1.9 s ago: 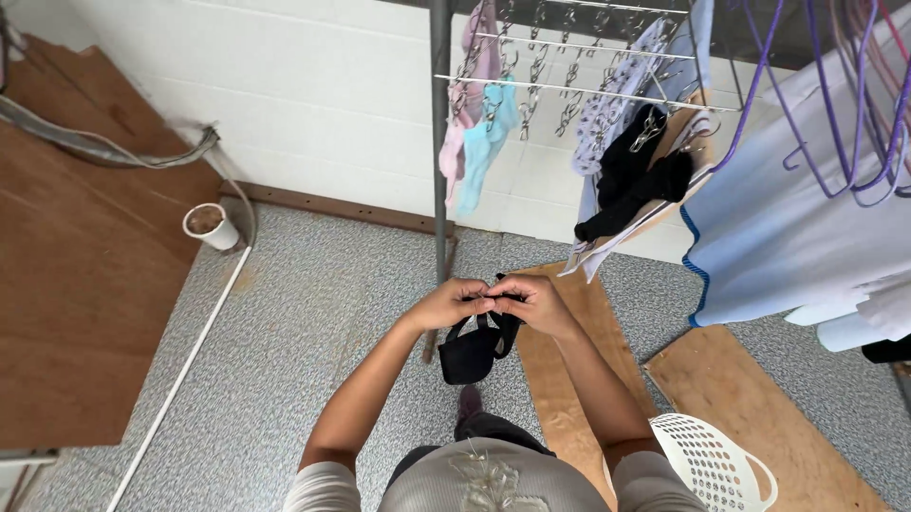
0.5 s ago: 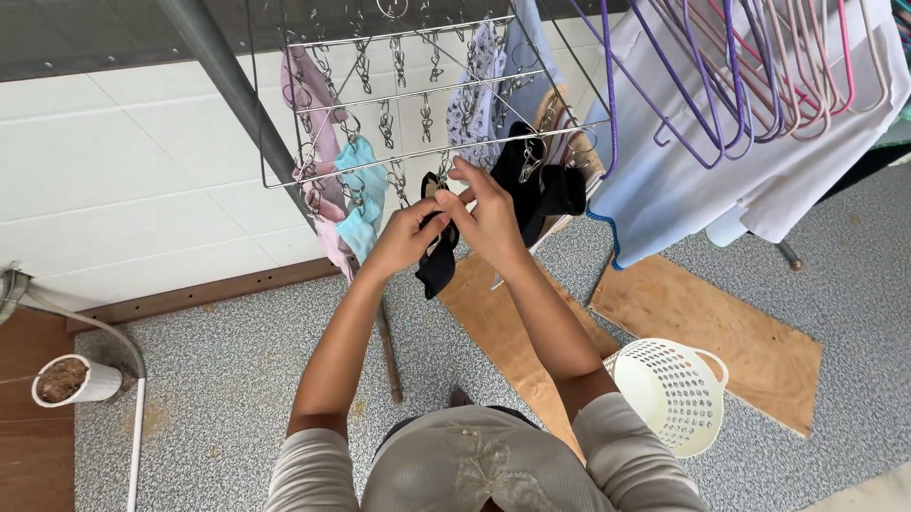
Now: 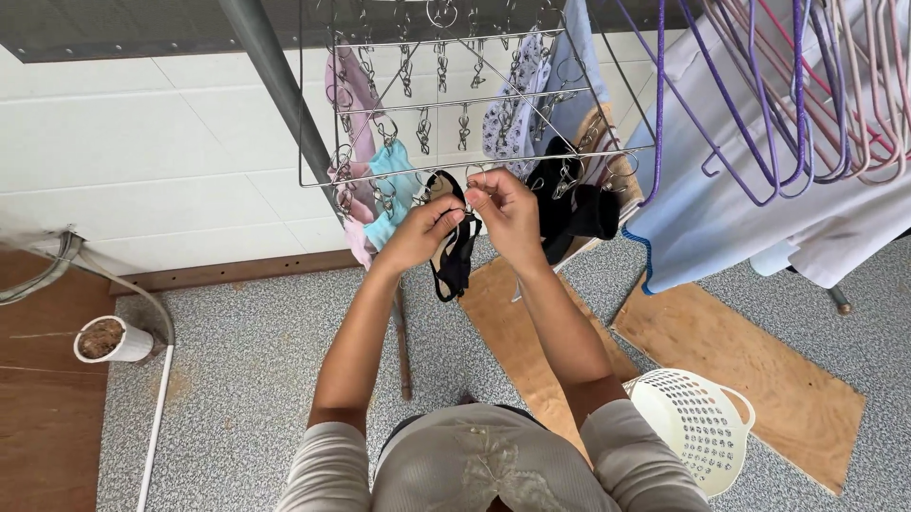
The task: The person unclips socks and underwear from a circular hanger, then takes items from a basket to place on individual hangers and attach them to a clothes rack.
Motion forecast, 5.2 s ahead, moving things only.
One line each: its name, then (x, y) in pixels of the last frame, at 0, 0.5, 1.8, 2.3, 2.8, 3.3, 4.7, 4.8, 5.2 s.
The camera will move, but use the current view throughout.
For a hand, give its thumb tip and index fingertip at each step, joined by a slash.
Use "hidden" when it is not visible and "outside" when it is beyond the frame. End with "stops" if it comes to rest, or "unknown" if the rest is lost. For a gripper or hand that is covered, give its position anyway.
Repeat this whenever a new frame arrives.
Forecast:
black bra: (453, 250) (458, 251) (483, 183) (458, 197) (463, 194) (460, 210) hidden hidden hidden
left hand: (463, 217)/(461, 215) (460, 209)/(463, 197) (458, 92)/(461, 89) (448, 75)/(445, 73) (440, 60)/(442, 70) (444, 64)/(449, 63) (684, 456)/(687, 427) (709, 484)/(715, 453) outside
right hand: (469, 190)/(472, 183) (477, 190)/(483, 182) (473, 81)/(476, 62) (462, 60)/(463, 58) (458, 52)/(464, 50) (452, 68)/(464, 62) outside outside outside

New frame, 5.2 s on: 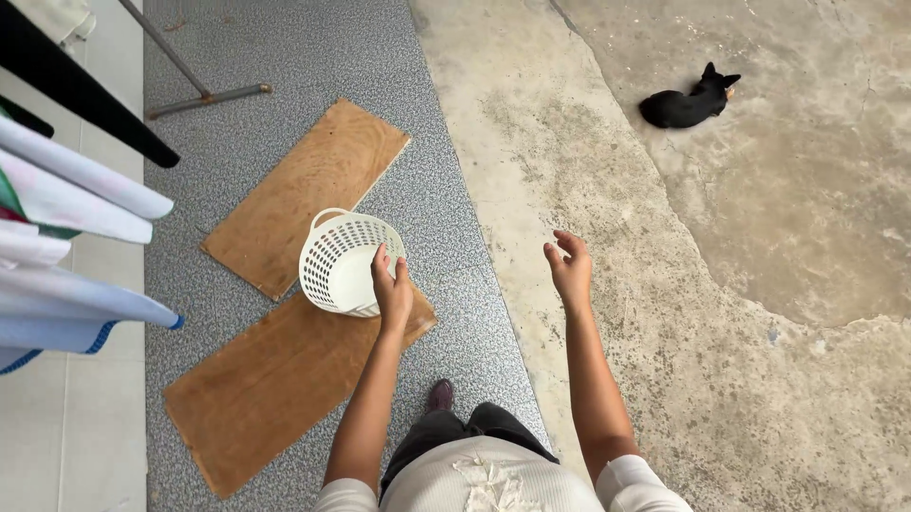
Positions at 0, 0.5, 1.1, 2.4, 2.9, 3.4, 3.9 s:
left hand: (402, 260)/(384, 244) (455, 141)/(440, 126) (500, 17)/(490, 5) outside outside outside outside
right hand: (545, 247)/(553, 234) (577, 161)/(596, 148) (598, 51)/(616, 41) outside outside outside outside

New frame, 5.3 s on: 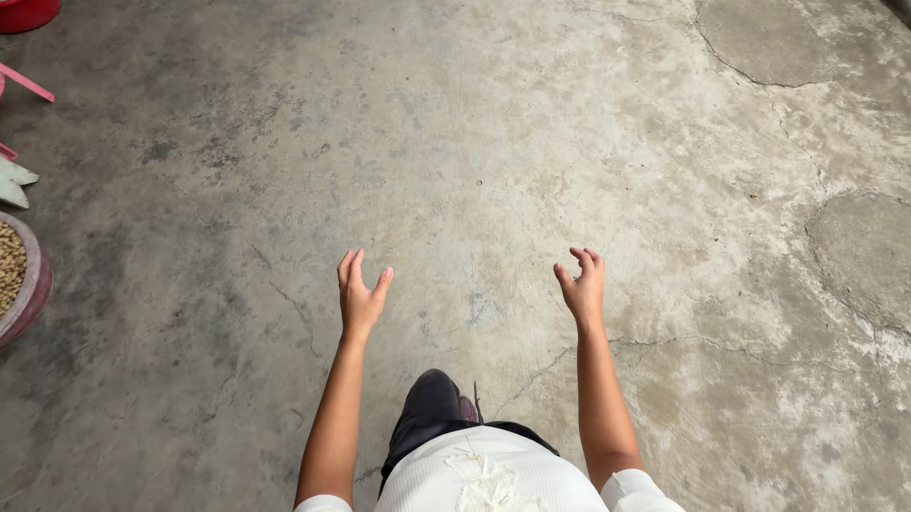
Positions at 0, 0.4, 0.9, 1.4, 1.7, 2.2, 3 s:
left hand: (389, 272)/(360, 252) (386, 351)/(347, 327) (408, 386)/(368, 358) (419, 338)/(392, 319) (464, 282)/(444, 254) (462, 177)/(432, 156) (574, 63)/(550, 51)
right hand: (556, 268)/(573, 252) (589, 341)/(611, 319) (601, 371)/(632, 340) (628, 327)/(660, 299) (639, 315)/(672, 296) (644, 170)/(662, 154) (704, 27)/(710, 17)

